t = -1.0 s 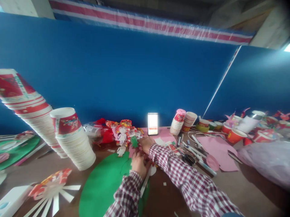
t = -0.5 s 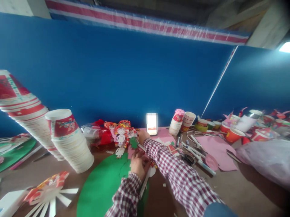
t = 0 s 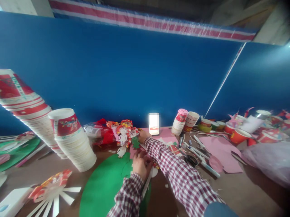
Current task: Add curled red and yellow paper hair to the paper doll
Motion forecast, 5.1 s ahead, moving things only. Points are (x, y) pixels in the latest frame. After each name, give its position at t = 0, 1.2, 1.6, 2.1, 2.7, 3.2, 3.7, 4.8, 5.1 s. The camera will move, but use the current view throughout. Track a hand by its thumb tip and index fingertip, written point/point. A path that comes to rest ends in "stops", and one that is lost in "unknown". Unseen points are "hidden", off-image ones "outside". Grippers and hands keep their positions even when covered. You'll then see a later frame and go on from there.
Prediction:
fringed paper doll with red and yellow curls: (152, 172) (163, 172) (163, 172) (163, 172) (163, 172) (163, 172) (171, 192) (168, 199) (164, 197)
thin wooden stick: hidden hidden hidden hidden (133, 150) (130, 153) (158, 161) (162, 166) (161, 166)
left hand: (152, 163)/(152, 161) (151, 159)/(151, 160) (153, 159)/(151, 154) (146, 157)/(138, 149) (143, 158)/(139, 156) (137, 154)/(134, 154) (155, 165)/(151, 166) (158, 168)/(155, 167) (157, 166)/(154, 165)

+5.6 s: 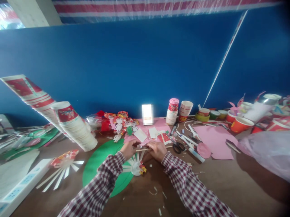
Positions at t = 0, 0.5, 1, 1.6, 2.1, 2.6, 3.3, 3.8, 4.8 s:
fringed paper doll with red and yellow curls: (136, 168) (134, 168) (129, 169) (127, 164) (126, 161) (126, 162) (124, 161) (128, 159) (126, 158)
thin wooden stick: (148, 149) (148, 149) (147, 150) (145, 146) (146, 146) (145, 146) (145, 146) (145, 143) (165, 146)
left hand: (141, 148)/(141, 144) (141, 152)/(144, 148) (143, 151)/(144, 150) (142, 146)/(142, 146) (141, 145)/(140, 144) (140, 145)/(141, 143) (138, 144)/(138, 143) stops
right hand: (149, 149)/(145, 147) (149, 148)/(145, 148) (148, 148)/(145, 146) (147, 145)/(146, 140) (148, 143)/(148, 140) (147, 144)/(145, 140) (149, 142)/(145, 139) (147, 143)/(143, 140) (146, 144)/(142, 140)

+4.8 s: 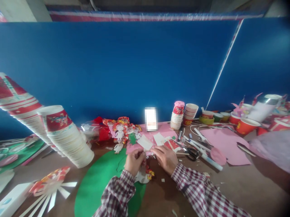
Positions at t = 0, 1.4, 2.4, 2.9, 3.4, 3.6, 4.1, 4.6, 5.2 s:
fringed paper doll with red and yellow curls: (143, 175) (145, 176) (147, 179) (147, 179) (148, 181) (148, 181) (148, 181) (149, 182) (149, 184)
left hand: (146, 152)/(145, 150) (148, 153)/(148, 153) (149, 154)/(149, 155) (148, 153)/(149, 158) (149, 154)/(149, 156) (149, 154)/(150, 157) (150, 154)/(151, 156) (150, 157)/(151, 157) (151, 159)/(151, 162)
right hand: (156, 154)/(150, 149) (155, 154)/(150, 150) (153, 154)/(149, 152) (153, 156)/(149, 154) (152, 155)/(149, 153) (152, 155)/(150, 154) (152, 155)/(152, 155) (152, 156)/(152, 156) (151, 159)/(151, 158)

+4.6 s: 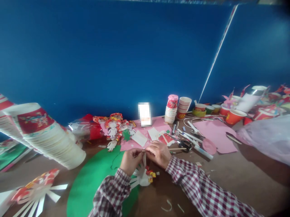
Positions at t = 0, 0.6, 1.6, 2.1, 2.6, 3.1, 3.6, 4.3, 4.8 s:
fringed paper doll with red and yellow curls: (144, 177) (144, 179) (143, 177) (142, 176) (143, 175) (144, 174) (145, 172) (144, 170) (144, 169)
left hand: (145, 152)/(145, 152) (145, 154)/(145, 157) (144, 151)/(145, 157) (144, 152)/(143, 147) (144, 151)/(141, 144) (144, 151)/(140, 145) (145, 151)/(141, 145) (145, 154)/(142, 146) (144, 153)/(143, 147)

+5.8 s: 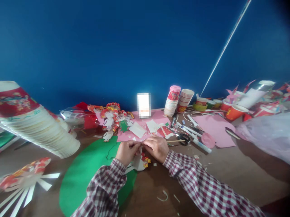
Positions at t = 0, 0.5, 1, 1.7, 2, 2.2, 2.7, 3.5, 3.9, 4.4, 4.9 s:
left hand: (142, 144)/(143, 146) (142, 145)/(141, 140) (141, 145)/(139, 139) (140, 147)/(142, 141) (141, 146)/(142, 143) (141, 145)/(142, 144) (140, 145)/(141, 144) (141, 143)/(142, 147) (142, 144)/(142, 148) (142, 145)/(142, 145) (141, 146)/(142, 144)

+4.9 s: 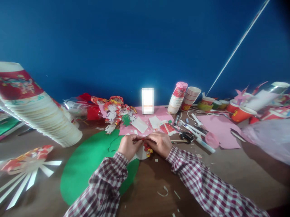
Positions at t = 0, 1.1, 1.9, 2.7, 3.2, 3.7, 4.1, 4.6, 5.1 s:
thin wooden stick: (174, 141) (174, 139) (173, 137) (173, 136) (173, 135) (173, 135) (173, 133) (172, 132) (167, 129)

